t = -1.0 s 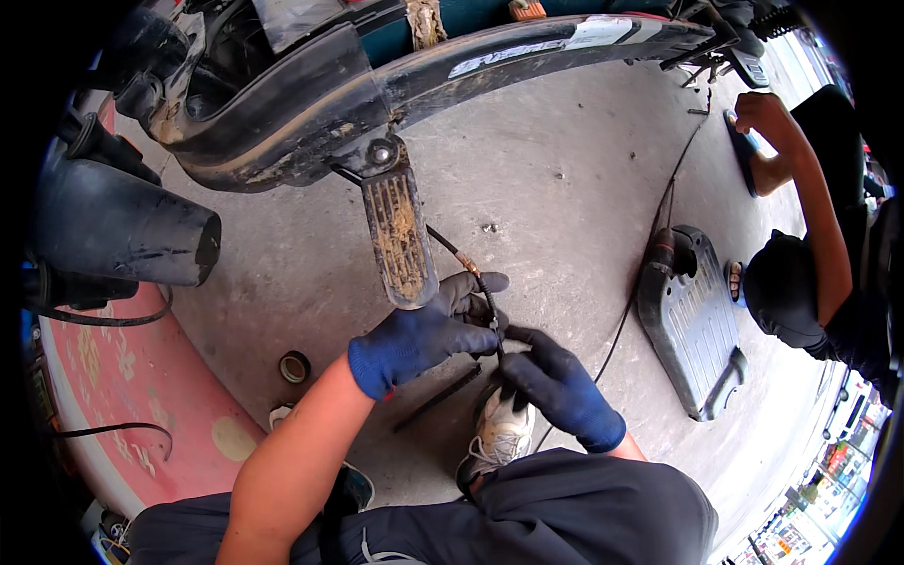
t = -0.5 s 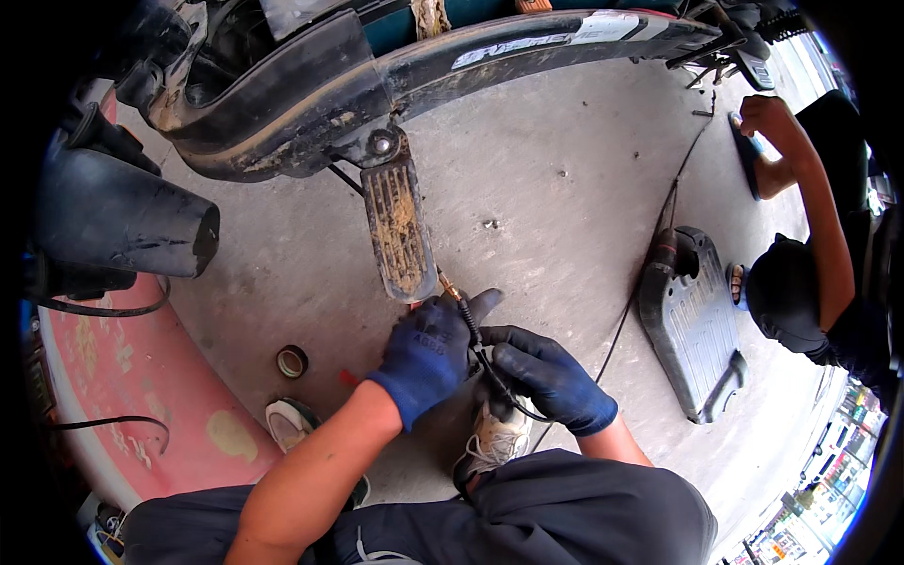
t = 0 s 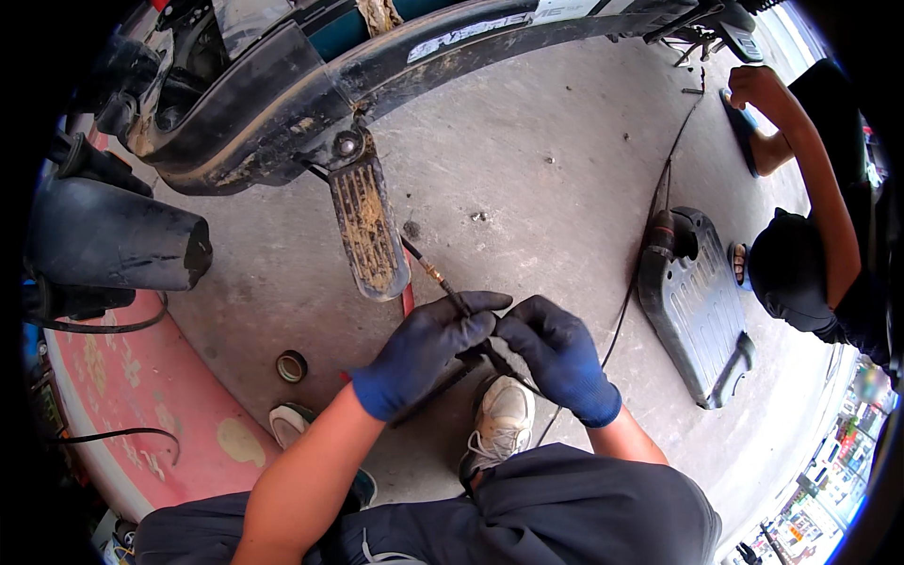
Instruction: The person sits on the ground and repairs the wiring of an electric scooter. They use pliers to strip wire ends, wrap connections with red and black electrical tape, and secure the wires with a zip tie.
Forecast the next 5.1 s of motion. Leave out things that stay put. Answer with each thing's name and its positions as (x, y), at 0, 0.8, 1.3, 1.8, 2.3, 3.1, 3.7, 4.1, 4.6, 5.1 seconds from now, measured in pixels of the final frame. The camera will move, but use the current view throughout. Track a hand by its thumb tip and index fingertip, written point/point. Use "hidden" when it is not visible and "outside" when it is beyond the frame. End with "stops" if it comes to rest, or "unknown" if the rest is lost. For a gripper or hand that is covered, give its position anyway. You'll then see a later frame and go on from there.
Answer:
black cable with brass fitting and spring: (436, 275) (453, 269) (461, 254) (455, 260) (444, 283) (468, 243) (471, 267) (472, 260) (478, 270) (477, 294)
long thin black cable: (629, 291) (629, 289) (633, 284) (628, 281) (629, 288) (636, 260) (631, 268) (666, 229) (680, 227) (672, 235)
left hand: (489, 324)/(500, 305) (482, 318)/(502, 275) (510, 293)/(511, 309) (495, 335)/(508, 308) (489, 352)/(517, 284) (509, 336)/(524, 304) (503, 328)/(504, 265) (521, 314)/(524, 325) (500, 359)/(512, 346) (511, 320)/(528, 314)
right hand: (502, 333)/(505, 332) (508, 321)/(476, 330) (511, 373)/(499, 354) (518, 342)/(499, 322) (490, 357)/(479, 364) (547, 321)/(554, 279) (510, 351)/(495, 334) (521, 340)/(521, 334) (506, 323)/(501, 303) (508, 340)/(499, 321)

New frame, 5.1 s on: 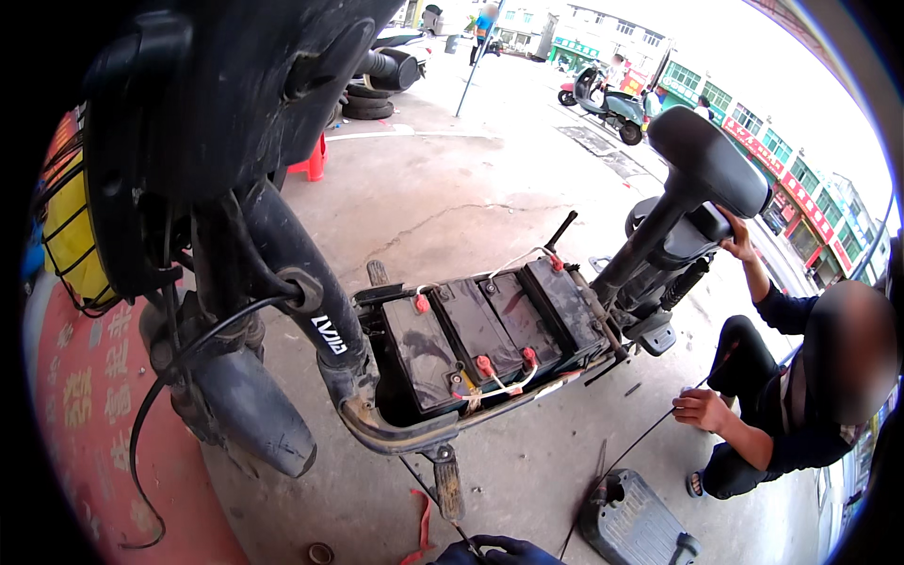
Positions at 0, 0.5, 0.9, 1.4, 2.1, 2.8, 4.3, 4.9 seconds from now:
black cable with brass fitting and spring: (460, 533) (450, 521) (466, 484) (450, 506) (447, 519) (453, 509) (451, 514) (460, 494)
long thin black cable: (596, 484) (575, 497) (579, 502) (570, 510) (563, 518) (568, 516) (564, 515) (563, 509)
left hand: (481, 552)/(495, 548) (473, 543)/(476, 547) (494, 511)/(491, 512) (477, 555)/(481, 532) (479, 550)/(474, 541) (483, 562)/(479, 523) (479, 546)/(485, 529) (492, 528)/(494, 530)
right hand: (487, 555)/(479, 547) (475, 564)/(476, 554) outside (495, 550)/(485, 540) (489, 559)/(486, 560) (495, 552)/(485, 550) (503, 545)/(485, 545) (511, 561)/(509, 553)

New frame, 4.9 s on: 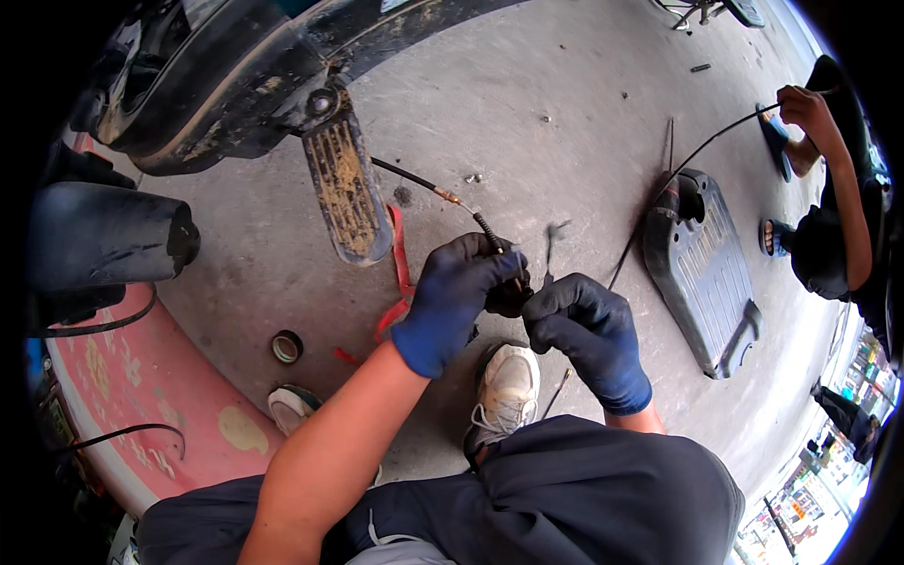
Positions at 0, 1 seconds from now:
black cable with brass fitting and spring: (448, 196) (418, 242)
long thin black cable: (636, 229) (621, 119)
left hand: (510, 255)/(515, 259) (462, 285)/(458, 275)
right hand: (541, 328)/(538, 312) (780, 250)/(779, 234)

